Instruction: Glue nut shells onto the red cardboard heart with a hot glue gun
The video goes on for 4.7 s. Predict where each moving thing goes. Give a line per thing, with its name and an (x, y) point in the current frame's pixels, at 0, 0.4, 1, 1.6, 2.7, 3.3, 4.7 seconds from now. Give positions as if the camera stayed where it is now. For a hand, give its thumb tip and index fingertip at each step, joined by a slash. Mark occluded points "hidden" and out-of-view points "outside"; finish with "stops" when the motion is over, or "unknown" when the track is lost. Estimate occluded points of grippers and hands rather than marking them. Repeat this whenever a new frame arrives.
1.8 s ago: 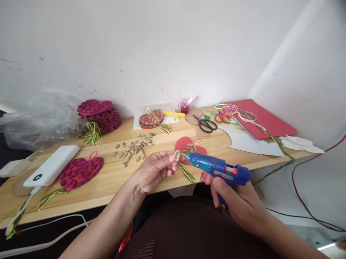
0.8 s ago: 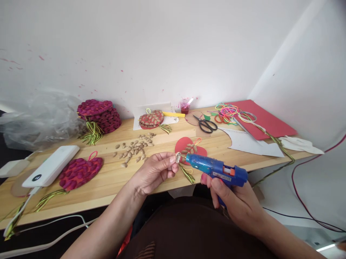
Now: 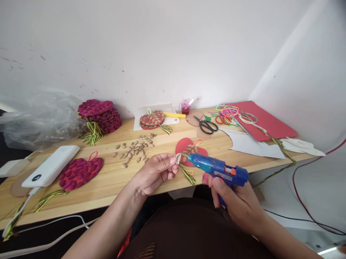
blue hot glue gun: (220, 170) (218, 169) (216, 175) (213, 176) (213, 175) (221, 146) (210, 138)
tan nut shell: (178, 158) (178, 158) (175, 155) (175, 155) (175, 155) (177, 149) (182, 156)
left hand: (178, 160)/(178, 165) (178, 159)/(177, 166) (174, 155)/(173, 162) (175, 156)/(173, 162) (175, 155)/(174, 161) (179, 152)/(176, 151) (180, 156)/(181, 158)
right hand: (212, 178)/(210, 191) (212, 177)/(210, 192) (209, 185)/(212, 200) (206, 187)/(207, 199) (207, 184)/(207, 193) (217, 148)/(210, 158) (207, 139)/(201, 147)

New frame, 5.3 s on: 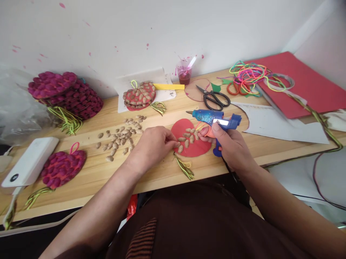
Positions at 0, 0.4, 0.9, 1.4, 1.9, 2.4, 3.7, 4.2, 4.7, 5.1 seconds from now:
left hand: (177, 143)/(178, 146) (176, 143)/(177, 146) (175, 141)/(176, 147) (174, 141)/(177, 147) (180, 147)/(181, 148) (180, 147)/(183, 148) (180, 147)/(183, 148) (172, 144)/(179, 143) (181, 149)/(181, 147) (180, 149)/(182, 148)

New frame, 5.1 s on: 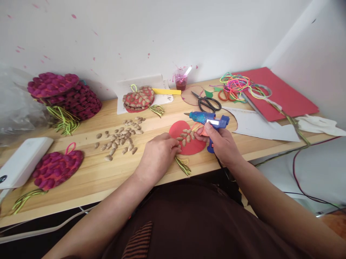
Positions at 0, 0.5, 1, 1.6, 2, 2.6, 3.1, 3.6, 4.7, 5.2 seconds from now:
blue hot glue gun: (210, 120) (210, 121) (210, 121) (214, 119) (235, 128) (227, 108) (223, 115) (219, 125) (249, 123) (248, 124)
tan nut shell: hidden hidden hidden hidden (178, 144) (184, 149) stops
left hand: (178, 147)/(179, 147) (178, 148)/(179, 148) (178, 148)/(178, 149) (178, 148)/(179, 149) (169, 142)/(173, 129) (172, 161)/(187, 153) (176, 155)/(184, 143) (179, 151)/(182, 149) (177, 149)/(180, 150) (178, 148)/(184, 143)
right hand: (205, 123)/(199, 133) (206, 124)/(200, 132) (206, 124)/(199, 132) (209, 122)/(202, 131) (231, 128)/(218, 132) (230, 103)/(214, 120) (217, 116)/(208, 127) (213, 128)/(204, 134) (251, 132)/(255, 120) (190, 147)/(189, 145)

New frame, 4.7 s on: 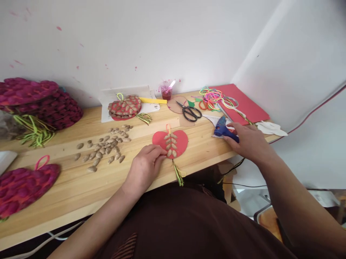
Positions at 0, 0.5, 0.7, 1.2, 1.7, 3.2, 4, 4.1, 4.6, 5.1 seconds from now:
left hand: (164, 155)/(167, 155) (165, 153)/(171, 148) (167, 153)/(172, 149) (169, 152)/(172, 150) stops
right hand: (225, 136)/(227, 126) (176, 151)/(176, 149) (177, 152)/(175, 150) (174, 154)/(174, 151) (174, 153)/(174, 152) (173, 155)/(173, 152) (176, 151)/(174, 151) stops

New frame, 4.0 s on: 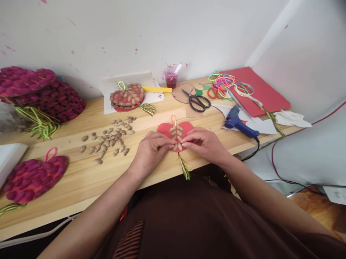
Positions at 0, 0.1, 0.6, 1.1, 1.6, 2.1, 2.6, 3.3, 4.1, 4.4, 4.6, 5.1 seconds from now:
blue hot glue gun: (235, 120) (235, 120) (235, 120) (235, 120) (235, 120) (235, 120) (235, 120) (235, 119) (238, 121) (216, 114) (213, 112) (208, 97)
tan nut shell: (176, 147) (175, 147) (174, 148) (174, 148) (174, 148) (175, 148) (176, 146) (161, 139) stops
left hand: (174, 145)/(177, 144) (175, 146)/(178, 144) (174, 145)/(177, 146) (173, 145)/(177, 146) (174, 146)/(177, 146) (177, 147)/(179, 145) (178, 146)/(179, 146) (177, 146)/(179, 146) (186, 178)/(188, 168) (180, 175)/(182, 164) (178, 171)/(180, 158) (155, 156)/(162, 149)
right hand: (183, 144)/(181, 144) (182, 145)/(180, 144) (182, 143)/(181, 144) (183, 144)/(182, 145) (183, 143)/(181, 145) (184, 143)/(182, 145) (220, 130)/(218, 129) (241, 127)/(239, 118) (219, 129)/(209, 130) (204, 120)/(198, 120) (199, 119)/(192, 119) (194, 101)/(185, 102)

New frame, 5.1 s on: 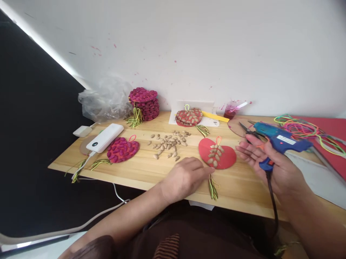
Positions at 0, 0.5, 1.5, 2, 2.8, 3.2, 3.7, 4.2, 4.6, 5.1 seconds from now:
blue hot glue gun: (281, 140) (279, 136) (271, 137) (270, 137) stops
left hand: (208, 175)/(214, 170) (171, 123)/(175, 121) (165, 140)/(169, 141) (162, 127)/(164, 128) (163, 128)/(166, 129) (164, 127)/(167, 129) (163, 131)/(167, 133) (165, 130)/(169, 128) (172, 126)/(171, 128) (176, 124)/(175, 127)
right hand: (261, 139)/(248, 137) (255, 138)/(249, 135) (250, 140)/(246, 139) stops

